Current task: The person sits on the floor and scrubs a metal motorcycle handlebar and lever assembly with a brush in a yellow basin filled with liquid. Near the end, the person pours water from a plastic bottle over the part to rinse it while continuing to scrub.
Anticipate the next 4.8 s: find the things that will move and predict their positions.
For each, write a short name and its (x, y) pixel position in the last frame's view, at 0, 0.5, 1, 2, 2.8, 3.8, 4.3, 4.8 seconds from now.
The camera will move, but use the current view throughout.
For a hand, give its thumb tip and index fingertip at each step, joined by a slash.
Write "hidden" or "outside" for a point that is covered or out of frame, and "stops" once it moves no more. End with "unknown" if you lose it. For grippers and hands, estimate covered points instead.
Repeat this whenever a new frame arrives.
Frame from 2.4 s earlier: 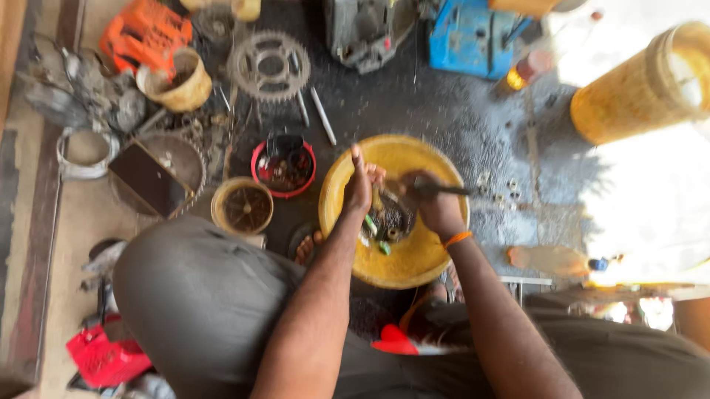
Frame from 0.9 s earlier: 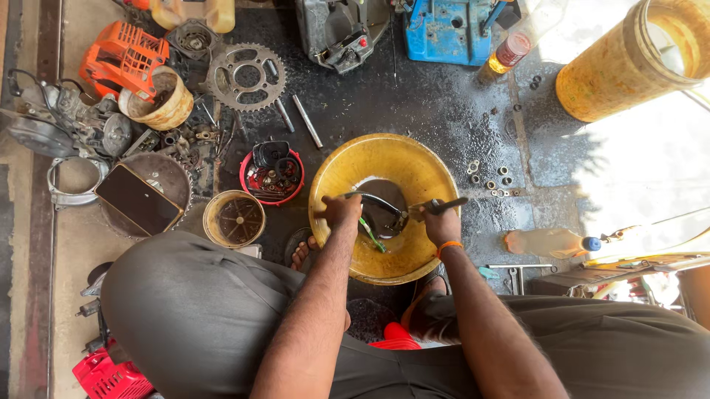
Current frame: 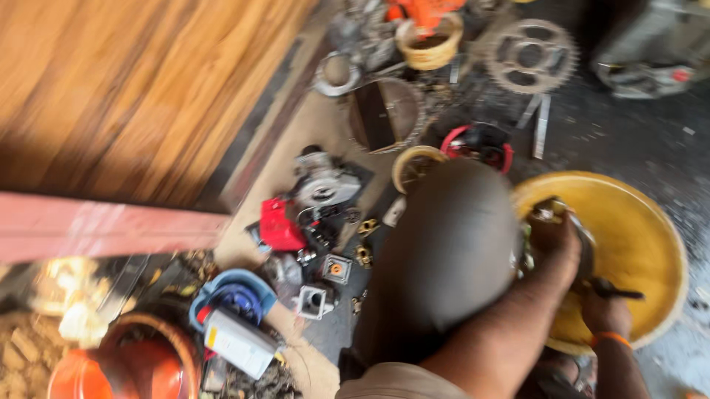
black hose assembly with metal fittings: (560, 216) (595, 210) (581, 216) (612, 221) (613, 215) (584, 229) (584, 224) (577, 230)
dark-handled paintbrush: (610, 290) (624, 293) outside (635, 283) (620, 287) (630, 289) (635, 284) (623, 266)
left hand: (574, 214)/(546, 209) (594, 206)/(580, 202) (565, 164)/(604, 185) (597, 184)/(608, 199) (594, 166)/(591, 179) (596, 200)/(587, 203) (590, 205)/(575, 214) (592, 213)/(588, 227)
right hand: (577, 273)/(581, 269) (594, 272)/(597, 277) outside/(708, 256) (610, 263)/(610, 247) (610, 277)/(612, 260) (609, 273)/(610, 270) (602, 257)/(591, 254) (595, 251)/(602, 240)

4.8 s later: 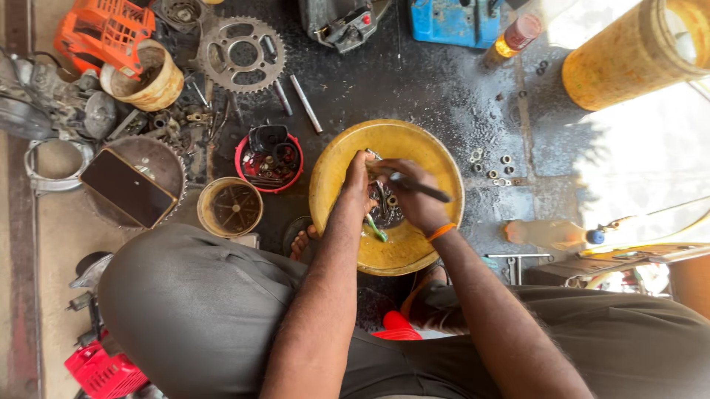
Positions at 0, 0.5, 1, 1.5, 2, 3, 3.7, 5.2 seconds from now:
dark-handled paintbrush: (408, 183) (411, 182) (402, 179) (412, 179) (423, 186) (446, 201) (420, 190) (407, 192)
left hand: (373, 154)/(381, 164) (367, 154)/(379, 169) (370, 153)/(383, 171) (377, 153)/(387, 171) (378, 154)/(375, 162) (343, 155)/(357, 168) (360, 174)/(377, 191) (369, 173)/(384, 190)
right hand: (387, 184)/(386, 173) (392, 175)/(392, 165) (390, 179)/(386, 171) (394, 173)/(394, 164) (403, 176)/(400, 171) (421, 193)/(414, 192) (399, 194)/(391, 178) (390, 194)/(385, 184)

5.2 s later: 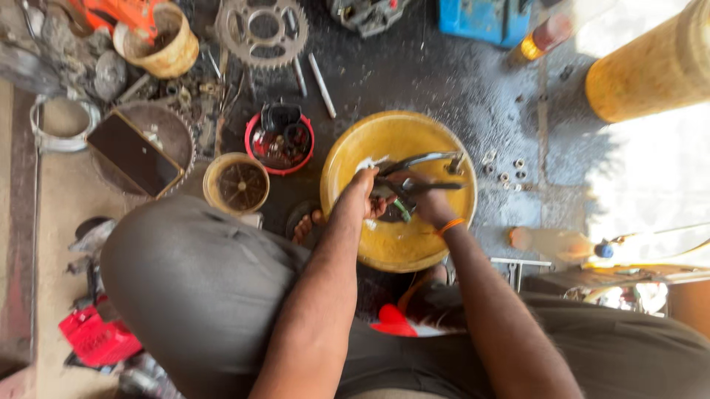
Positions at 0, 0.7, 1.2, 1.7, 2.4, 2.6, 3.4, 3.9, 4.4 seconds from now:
black hose assembly with metal fittings: (394, 168) (390, 167) (381, 171) (387, 168) (385, 160) (385, 162) (390, 163) (386, 163) (379, 163)
dark-handled paintbrush: (417, 186) (411, 189) (451, 174) (430, 188) (455, 187) (422, 203) (436, 192) (434, 185) (414, 172)
left hand: (379, 164)/(393, 182) (372, 160)/(386, 181) (366, 157)/(355, 167) (370, 150)/(344, 165) (369, 151)/(344, 150) (371, 151)/(350, 146) (387, 156)/(364, 149) (377, 156)/(353, 152) (369, 155)/(347, 157)
right hand: (401, 187)/(396, 176) (411, 193)/(407, 189) (420, 173)/(416, 172) (407, 187)/(402, 175) (435, 178)/(437, 181) (408, 195)/(411, 194) (426, 182)/(428, 183) (421, 182)/(426, 188) (400, 166)/(401, 163)

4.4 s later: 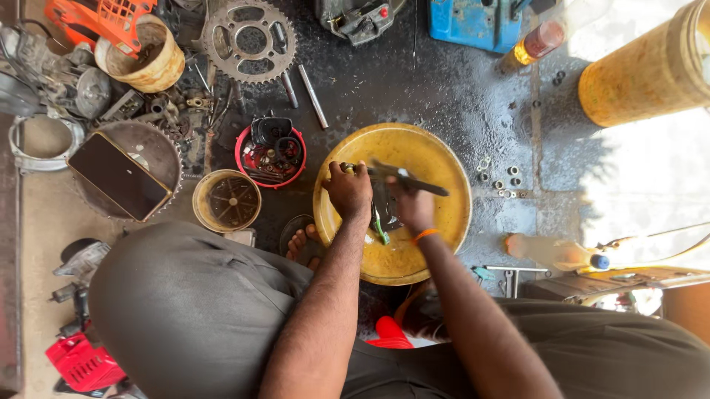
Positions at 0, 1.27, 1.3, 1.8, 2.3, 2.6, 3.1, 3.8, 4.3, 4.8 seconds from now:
black hose assembly with metal fittings: (373, 171) (393, 174) (397, 174) (371, 171) (354, 164) (352, 156) (354, 158) (365, 169) (354, 183) (356, 187)
dark-handled paintbrush: (408, 181) (448, 200) (451, 198) (424, 212) (434, 196) (413, 191) (411, 193) (435, 193) (428, 188) (418, 183)
left hand: (362, 163)/(340, 166) (397, 159)/(383, 149) (403, 162)/(389, 148) (348, 177)/(365, 158) (326, 185)/(349, 161) (323, 185)/(349, 157) (326, 181)/(350, 154) (345, 180)/(367, 155) (332, 182)/(336, 155) (336, 190)/(334, 159)
right hand: (393, 175)/(395, 171) (415, 187)/(418, 190) (417, 185)/(418, 189) (393, 195)/(398, 195) (395, 181)/(391, 180) (366, 184)/(361, 182) (364, 184)/(362, 180) (409, 180)/(407, 175) (396, 175)/(398, 170) (398, 176)/(405, 178)

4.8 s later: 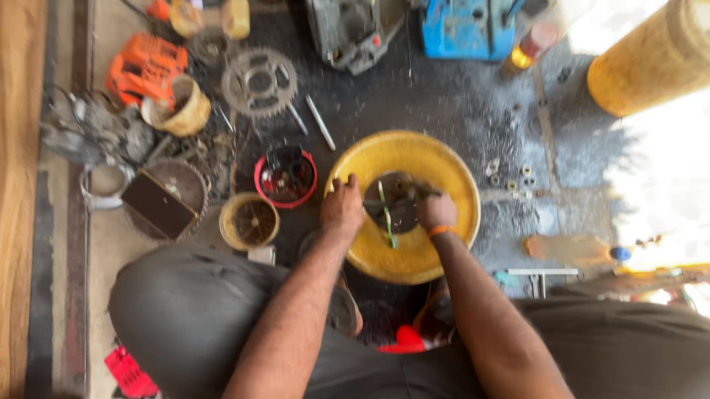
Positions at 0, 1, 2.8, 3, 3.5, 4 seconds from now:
black hose assembly with metal fittings: (371, 204) (378, 201) (396, 167) (396, 158) (401, 154) (406, 134)
dark-handled paintbrush: (419, 193) (423, 189) (455, 216) stops
left hand: (352, 208)/(347, 180) (359, 209)/(355, 178) (405, 171)/(388, 150) (402, 158)/(386, 142) (387, 142)/(380, 133) (373, 124)/(380, 127)
right hand: (411, 190)/(420, 192) (420, 187)/(432, 197) (536, 152)/(530, 160) (676, 140)/(675, 153) (636, 265)/(630, 272) (497, 184)/(498, 166)

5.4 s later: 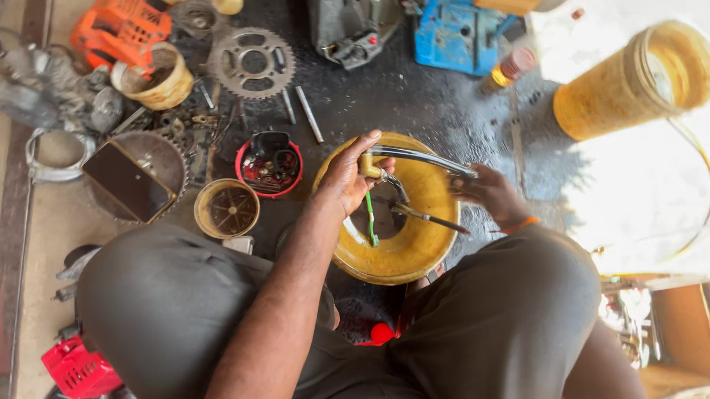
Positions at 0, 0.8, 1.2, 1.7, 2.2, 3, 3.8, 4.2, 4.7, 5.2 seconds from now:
black hose assembly with metal fittings: (394, 162) (398, 170) (364, 167) (403, 160) (433, 159) (434, 160) (423, 159) (422, 161) (424, 143) (422, 132)
plastic bottle with blue cap: (547, 255) (547, 255) (540, 261) (637, 204) (692, 67) (641, 58) (658, 76) (613, 82) (610, 82) (653, 91)
left hand: (374, 136)/(377, 138) (389, 146)/(387, 136) (353, 136)/(355, 128) (392, 137)/(396, 120) (418, 126)/(430, 125) (437, 154)/(420, 122) (430, 140)/(419, 136) (411, 125)/(420, 137) (408, 108)/(420, 118) (416, 97)/(424, 102)
right hand: (462, 182)/(457, 177) (507, 269)/(481, 256) (538, 274)/(493, 250) (653, 205)/(611, 188) (554, 132)/(591, 74) (536, 110)/(586, 60) (559, 115)/(611, 74) (504, 137)/(543, 91) (516, 125)/(563, 86) (532, 117)/(577, 73)

